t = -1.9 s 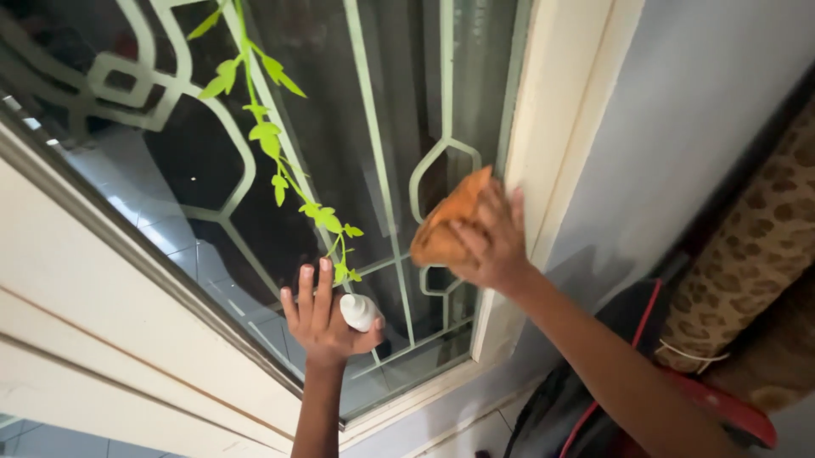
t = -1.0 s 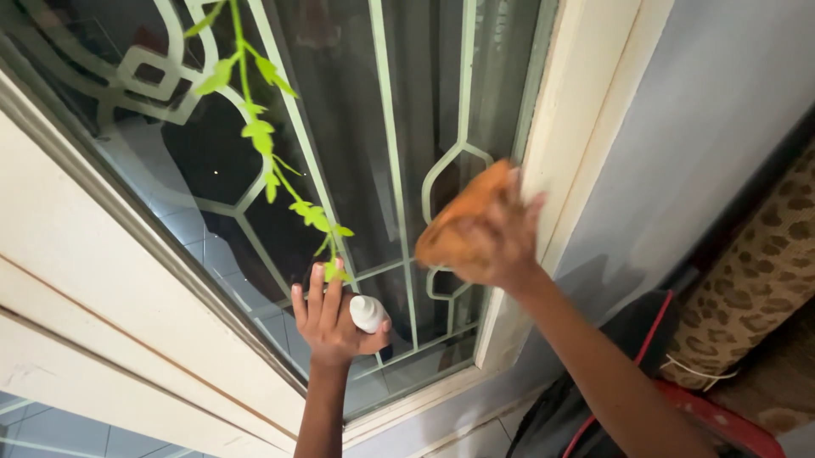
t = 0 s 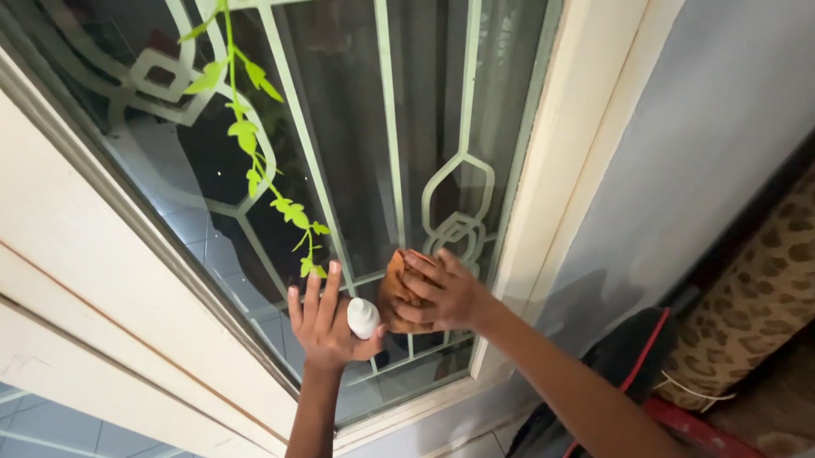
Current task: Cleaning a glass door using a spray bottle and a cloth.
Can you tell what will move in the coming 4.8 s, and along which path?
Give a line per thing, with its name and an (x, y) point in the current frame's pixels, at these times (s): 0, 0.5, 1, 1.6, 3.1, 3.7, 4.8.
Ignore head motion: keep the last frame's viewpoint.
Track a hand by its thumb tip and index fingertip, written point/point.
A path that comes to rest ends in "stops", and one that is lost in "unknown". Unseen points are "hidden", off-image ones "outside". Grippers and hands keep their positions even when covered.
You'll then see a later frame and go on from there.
orange cleaning cloth: (405, 293) (432, 257) (455, 234) (441, 248) (482, 215) (446, 241) (437, 254)
right hand: (398, 312)/(399, 299) (419, 283)/(437, 253) (437, 262)/(460, 232) (427, 289)/(438, 257) (459, 250)/(489, 211) (430, 273)/(445, 242) (422, 291)/(438, 256)

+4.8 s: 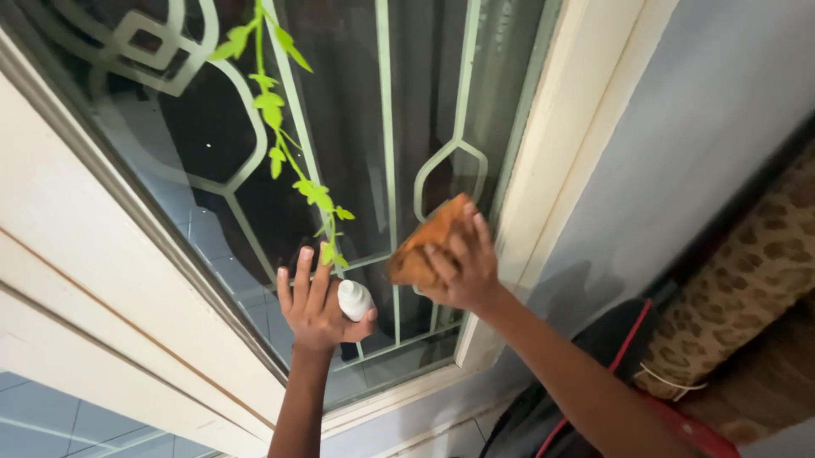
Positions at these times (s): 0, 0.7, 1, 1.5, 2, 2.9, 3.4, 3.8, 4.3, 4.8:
orange cleaning cloth: (428, 242) (392, 270) (413, 243) (324, 278) outside outside outside outside outside outside
small white spray bottle: (355, 300) (352, 295) (323, 337) (142, 439) outside outside outside outside outside outside
left hand: (368, 301)/(336, 281) (365, 302)/(337, 282) (343, 337)/(322, 309) (171, 432)/(158, 415) outside outside outside outside outside outside
right hand: (412, 278)/(429, 243) (391, 276)/(393, 268) (400, 273)/(407, 257) (314, 308)/(315, 289) (9, 351)/outside outside outside outside outside outside

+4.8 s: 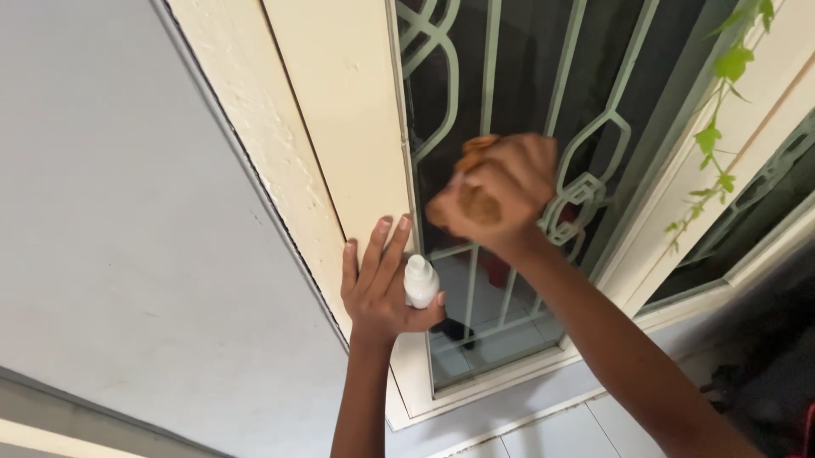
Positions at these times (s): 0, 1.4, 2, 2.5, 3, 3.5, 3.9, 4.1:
orange cleaning cloth: (479, 188) (526, 158) (492, 203) (472, 286) (487, 259) (451, 297) (421, 221) (389, 332)
small white spray bottle: (420, 281) (422, 286) (426, 287) (422, 289) (413, 296) (403, 335) (350, 392) (344, 408)
left hand: (438, 284)/(410, 264) (442, 290)/(414, 264) (446, 287)/(414, 268) (443, 289)/(408, 253) (433, 299)/(391, 249) (425, 335)/(397, 311) (372, 386)/(342, 370) (365, 400)/(340, 382)
right hand: (460, 183)/(478, 190) (494, 204)/(503, 175) (482, 226)/(486, 203) (474, 293)/(459, 294) (497, 245)/(477, 256) (460, 292)/(440, 293) (408, 250)/(416, 219) (403, 348)/(376, 337)

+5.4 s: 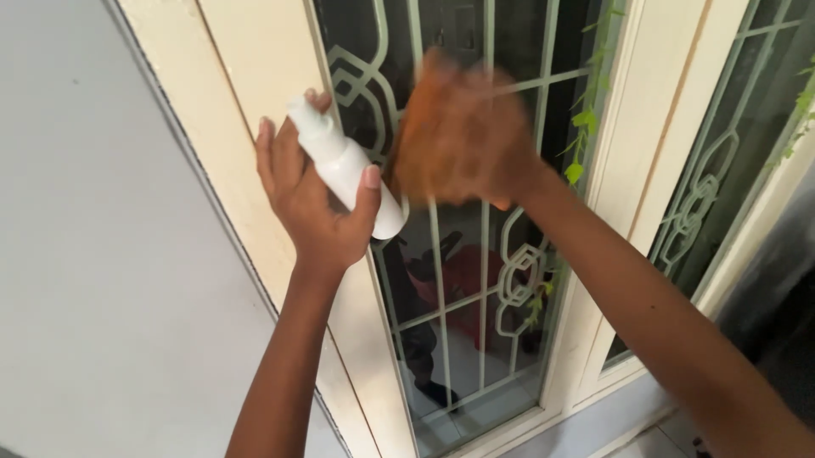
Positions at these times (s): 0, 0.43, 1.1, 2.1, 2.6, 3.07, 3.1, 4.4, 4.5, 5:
orange cleaning cloth: (433, 134) (476, 82) (517, 221) outside outside (802, 221) (798, 215) (708, 86) (707, 124) (712, 56)
small white spray bottle: (346, 170) (337, 176) (514, 321) outside outside outside (814, 225) (799, 83) (797, 85) outside
left hand: (375, 166)/(348, 136) (367, 167)/(328, 129) (542, 329)/(521, 282) outside outside outside/(813, 204) outside/(807, 195) (718, 98)/(712, 83) (708, 133)/(702, 116) (717, 76)/(720, 48)
right hand: (422, 161)/(425, 133) (470, 107)/(493, 70) (520, 220)/(534, 189) outside outside outside/(804, 201) (807, 247)/(792, 207) (786, 97)/(744, 54) (784, 99)/(746, 55) (806, 92)/(767, 57)

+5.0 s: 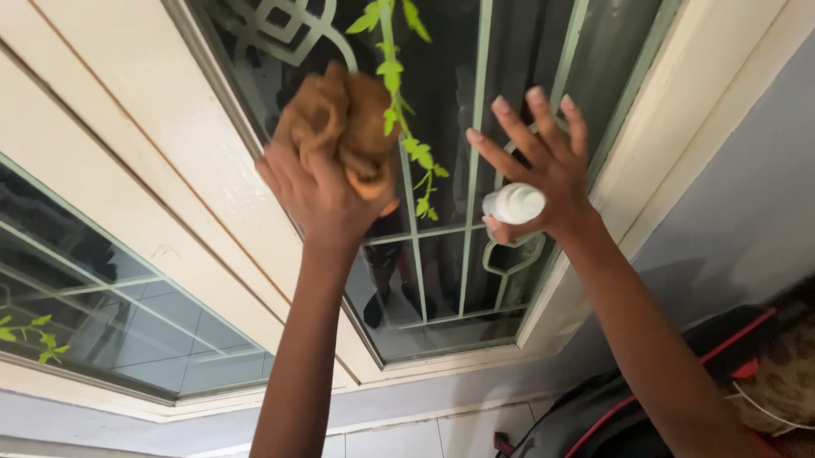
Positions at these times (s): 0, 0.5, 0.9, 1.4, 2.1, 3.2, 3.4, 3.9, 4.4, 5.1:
orange cleaning cloth: (341, 130) (387, 169) (405, 247) (401, 106) (436, 118) (493, 190) (497, 186) (407, 242) (357, 210) (404, 271)
small white spray bottle: (513, 204) (523, 186) (526, 181) (532, 188) (536, 188) (542, 185) (540, 190) (552, 196) (538, 212) (473, 244)
left hand: (380, 151)/(324, 128) (403, 188)/(346, 153) (416, 246)/(374, 227) (423, 120)/(383, 93) (449, 143)/(441, 88) (567, 245)/(483, 150) (557, 232)/(490, 160) (428, 243)/(396, 245) (378, 206)/(342, 202) (412, 265)/(396, 245)
right hand: (484, 212)/(472, 134) (487, 205)/(490, 119) (490, 195)/(501, 116) (495, 197)/(504, 116) (495, 203)/(506, 118) (480, 178)/(499, 115) (485, 179)/(505, 113) (514, 210)/(522, 113) (500, 212)/(508, 123) (446, 278)/(489, 176)

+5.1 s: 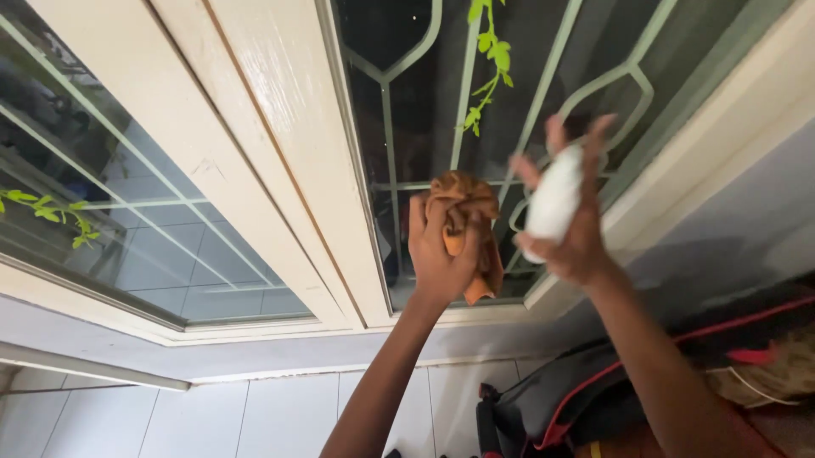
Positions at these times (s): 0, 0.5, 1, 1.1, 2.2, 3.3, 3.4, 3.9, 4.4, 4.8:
orange cleaning cloth: (465, 226) (461, 242) (396, 283) (388, 286) (425, 135) (552, 125) (524, 126) (576, 112) (572, 157) (539, 186)
small white spray bottle: (554, 204) (447, 268) (360, 297) (343, 299) (328, 230) (330, 232) (334, 233) stops
left hand: (474, 221)/(459, 200) (470, 297)/(470, 230) (372, 315)/(396, 245) (352, 312)/(377, 236) (358, 231)/(341, 149) (359, 227)/(344, 153) (359, 219)/(345, 153) (343, 185)/(351, 154) (360, 202)/(350, 152) (366, 216)/(344, 147)
right hand: (522, 235)/(580, 137) (433, 295)/(439, 237) (377, 317)/(378, 286) (372, 313)/(372, 284) (394, 123)/(421, 127) (548, 128)/(553, 106) (487, 143)/(532, 140) (552, 114)/(593, 83) (494, 181)/(524, 158) (488, 208)/(517, 187)

